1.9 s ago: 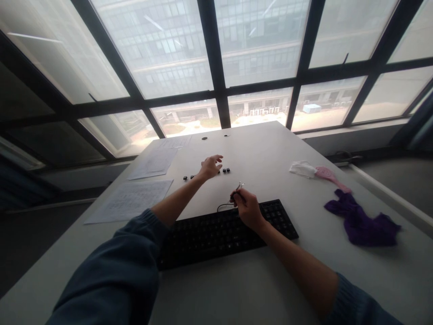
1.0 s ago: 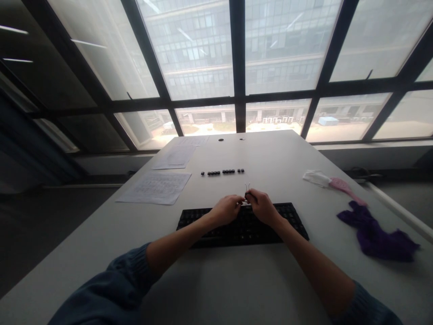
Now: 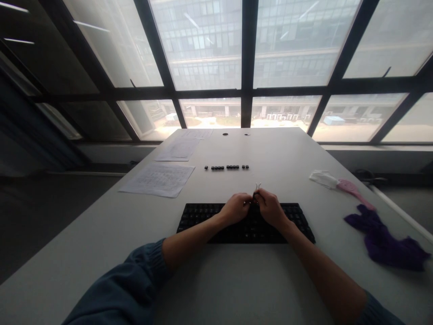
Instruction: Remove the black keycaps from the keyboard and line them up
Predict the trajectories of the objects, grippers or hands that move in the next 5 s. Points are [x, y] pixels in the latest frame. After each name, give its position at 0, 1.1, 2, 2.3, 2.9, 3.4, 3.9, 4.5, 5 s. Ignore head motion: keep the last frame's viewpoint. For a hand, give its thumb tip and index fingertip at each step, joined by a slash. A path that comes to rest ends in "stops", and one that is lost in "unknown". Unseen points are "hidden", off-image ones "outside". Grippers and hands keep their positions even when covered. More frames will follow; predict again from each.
wire keycap puller: [256, 195] [261, 192] [261, 191] [260, 191] [259, 190] [271, 185] [261, 190] [268, 187] [268, 188]
black keycap: hidden [254, 198] [248, 162] [254, 164] stops
left hand: [249, 203]/[255, 206] [255, 200]/[260, 198] [250, 163]/[251, 159] [254, 165]/[255, 163] [251, 167]/[253, 164] [247, 161]/[249, 161] [249, 203]/[255, 201] [260, 201]/[261, 200] [261, 193]/[259, 197]
right hand: [256, 195]/[255, 201] [260, 194]/[257, 198] [260, 193]/[256, 197] [260, 192]/[256, 197] [259, 192]/[256, 197] [269, 186]/[265, 190] [260, 191]/[259, 198] [266, 187]/[263, 194] [269, 187]/[264, 193]

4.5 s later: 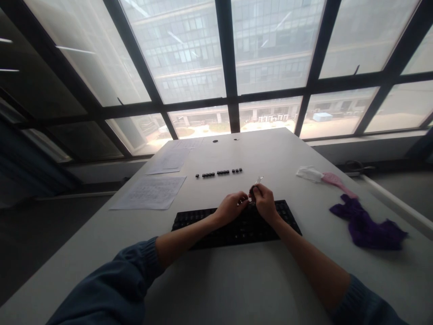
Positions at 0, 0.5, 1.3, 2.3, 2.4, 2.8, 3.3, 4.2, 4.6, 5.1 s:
black keycap: hidden hidden [247, 195] [246, 168] stops
left hand: [249, 203]/[250, 202] [248, 195]/[248, 199] [248, 195]/[247, 196] [245, 170]/[247, 166] [245, 170]/[246, 168] [244, 171]/[246, 165] [237, 161]/[239, 158] [242, 207]/[249, 204] [253, 207]/[255, 202] [257, 199]/[258, 199]
right hand: [253, 189]/[251, 196] [254, 188]/[251, 194] [251, 191]/[247, 196] [249, 191]/[247, 195] [249, 191]/[247, 195] [249, 191]/[247, 195] [249, 190]/[246, 195] [254, 191]/[254, 197] [254, 192]/[254, 199] [261, 186]/[259, 193]

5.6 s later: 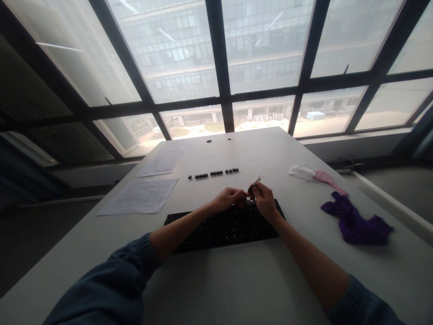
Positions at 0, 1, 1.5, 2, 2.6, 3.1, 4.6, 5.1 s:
wire keycap puller: [252, 188] [244, 195] [244, 193] [245, 193] [252, 188] [248, 192] [256, 189] [253, 190]
black keycap: hidden [241, 199] [245, 165] stops
left hand: [247, 192]/[248, 198] [244, 198]/[243, 199] [246, 168]/[248, 163] [245, 171]/[246, 165] [238, 179]/[239, 176] [241, 205]/[248, 203] [252, 204]/[255, 200] [252, 201]/[253, 198]
right hand: [253, 187]/[250, 192] [244, 196]/[243, 202] [245, 195]/[243, 201] [245, 194]/[244, 200] [252, 187]/[251, 194] [248, 192]/[249, 199] [254, 187]/[253, 193] [253, 190]/[253, 197]

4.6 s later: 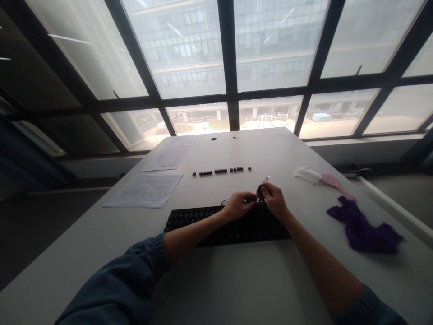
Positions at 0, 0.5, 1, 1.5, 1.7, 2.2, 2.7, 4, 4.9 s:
black keycap: hidden [256, 199] [251, 177] [255, 163] [254, 165] stops
left hand: [256, 204]/[259, 199] [257, 201]/[258, 198] [252, 176]/[251, 176] [256, 164]/[258, 162] [255, 167]/[256, 167] [250, 169]/[253, 162] [251, 168]/[252, 163] [247, 183]/[249, 183] [259, 200]/[261, 199]

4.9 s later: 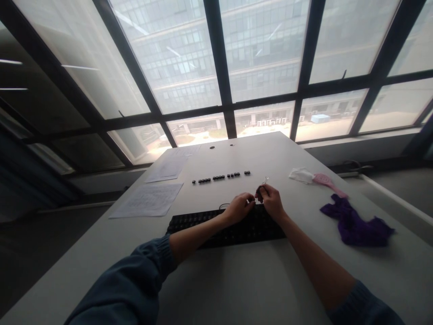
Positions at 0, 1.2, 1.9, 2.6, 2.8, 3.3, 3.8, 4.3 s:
left hand: [254, 203]/[256, 201] [252, 171]/[254, 167] [253, 172]/[255, 170] [241, 163]/[241, 159] [209, 182]/[210, 179] [167, 224]/[171, 218] [166, 224]/[174, 217] [162, 227]/[172, 222]

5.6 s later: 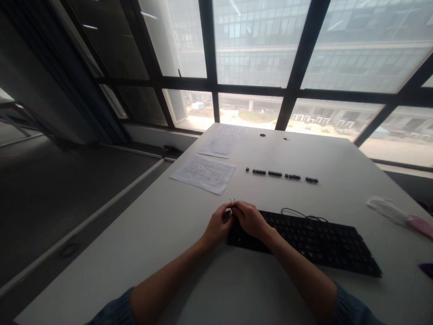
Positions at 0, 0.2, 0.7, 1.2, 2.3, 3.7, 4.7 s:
wire keycap puller: [233, 208] [237, 206] [242, 203] stops
black keycap: hidden hidden hidden hidden hidden [228, 205] [244, 174]
left hand: [236, 216]/[236, 205] [236, 217]/[237, 208] [237, 217]/[238, 209] [237, 216]/[238, 210] [237, 217]/[239, 210] [230, 208]/[228, 202] [246, 177]/[247, 170]
right hand: [234, 208]/[234, 216] [238, 207]/[236, 213] [241, 203]/[239, 209] stops

